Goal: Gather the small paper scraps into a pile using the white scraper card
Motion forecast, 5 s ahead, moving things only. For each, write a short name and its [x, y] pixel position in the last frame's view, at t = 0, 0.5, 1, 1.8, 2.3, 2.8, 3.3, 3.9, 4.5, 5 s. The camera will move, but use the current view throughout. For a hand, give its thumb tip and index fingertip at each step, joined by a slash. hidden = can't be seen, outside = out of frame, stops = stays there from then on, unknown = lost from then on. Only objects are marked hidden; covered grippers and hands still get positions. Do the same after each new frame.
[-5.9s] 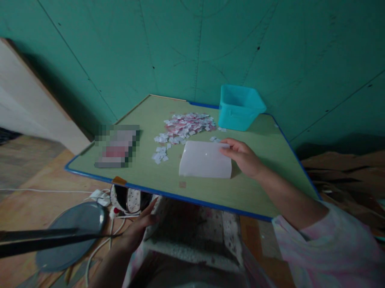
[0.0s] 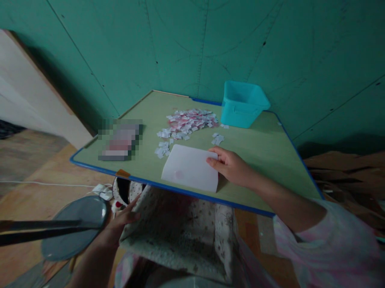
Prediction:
white scraper card: [191, 168] [191, 168] [190, 171] [223, 133] [217, 139] [202, 153] [194, 164] [191, 168] stops
left hand: [140, 211]/[143, 194] [141, 212]/[146, 194] [141, 214]/[145, 194] [142, 217]/[148, 197] [141, 215]/[147, 196] [142, 214]/[147, 195] [144, 212]/[149, 195] [145, 212]/[153, 192] stops
right hand: [206, 161]/[204, 159] [210, 159]/[207, 158] [207, 162]/[205, 161] [234, 135]/[235, 129] [230, 140]/[230, 133] [218, 153]/[215, 146] [212, 161]/[208, 155] [209, 166]/[205, 160] [213, 164]/[208, 156] [212, 167]/[208, 159]

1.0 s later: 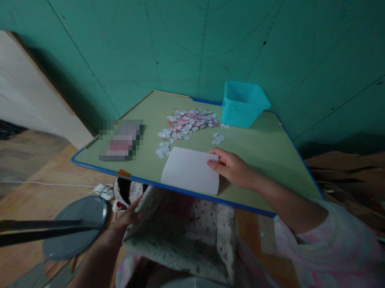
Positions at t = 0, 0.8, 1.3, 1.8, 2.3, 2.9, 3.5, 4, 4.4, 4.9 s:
white scraper card: [191, 170] [224, 133] [218, 139] [203, 153] [195, 164] [192, 167] [193, 166] [193, 168] [190, 175] [192, 167]
left hand: [142, 214]/[146, 194] [142, 217]/[148, 198] [142, 216]/[148, 196] [143, 214]/[148, 195] [145, 212]/[150, 195] [146, 212]/[154, 192] [146, 212]/[155, 190] [146, 210]/[153, 190] stops
right hand: [208, 162]/[206, 161] [234, 135]/[235, 129] [230, 140]/[230, 133] [218, 153]/[216, 145] [213, 161]/[209, 155] [210, 165]/[205, 160] [213, 164]/[208, 156] [213, 167]/[209, 159] [211, 171]/[207, 165] [210, 165]/[206, 158]

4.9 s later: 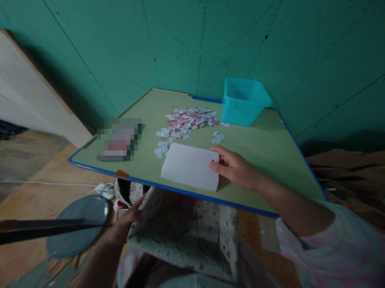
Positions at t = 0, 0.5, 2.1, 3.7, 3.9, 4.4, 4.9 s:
white scraper card: [191, 166] [189, 172] [204, 129] [207, 133] [203, 133] [204, 139] [208, 144]
small white paper scrap: hidden hidden hidden [181, 152] [181, 152] [181, 152] [183, 166]
right hand: [210, 165]/[205, 158] [209, 174]/[202, 165] [216, 130]/[214, 124] [221, 132]/[221, 128] [217, 134]/[216, 127] [220, 135]/[219, 130] [224, 139]/[221, 136]

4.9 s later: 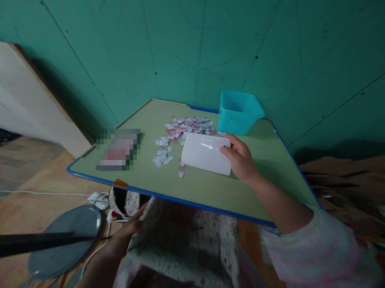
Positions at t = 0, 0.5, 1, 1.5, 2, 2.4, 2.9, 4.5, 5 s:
white scraper card: [206, 154] [214, 150] [210, 157] [205, 147] [206, 151] [199, 160] [212, 152] stops
floral fabric basket: [186, 242] [186, 242] [187, 242] [187, 241] [186, 242] [186, 242] [187, 241] [184, 237] [175, 239]
small white paper scrap: [181, 174] [180, 175] [181, 174] [164, 169] stops
left hand: [145, 224]/[151, 200] [147, 223]/[152, 199] [145, 220]/[153, 198] [145, 222]/[156, 201] [144, 224]/[153, 201] [146, 227]/[154, 204] [145, 223]/[154, 199] [139, 230]/[147, 202] [138, 229]/[145, 212]
right hand: [221, 148]/[219, 146] [230, 143]/[227, 141] [225, 149]/[222, 146] [220, 147]/[218, 141] [222, 147]/[220, 143] [215, 154]/[213, 150] [228, 146]/[227, 142] [229, 144]/[231, 140] [230, 145]/[231, 142]

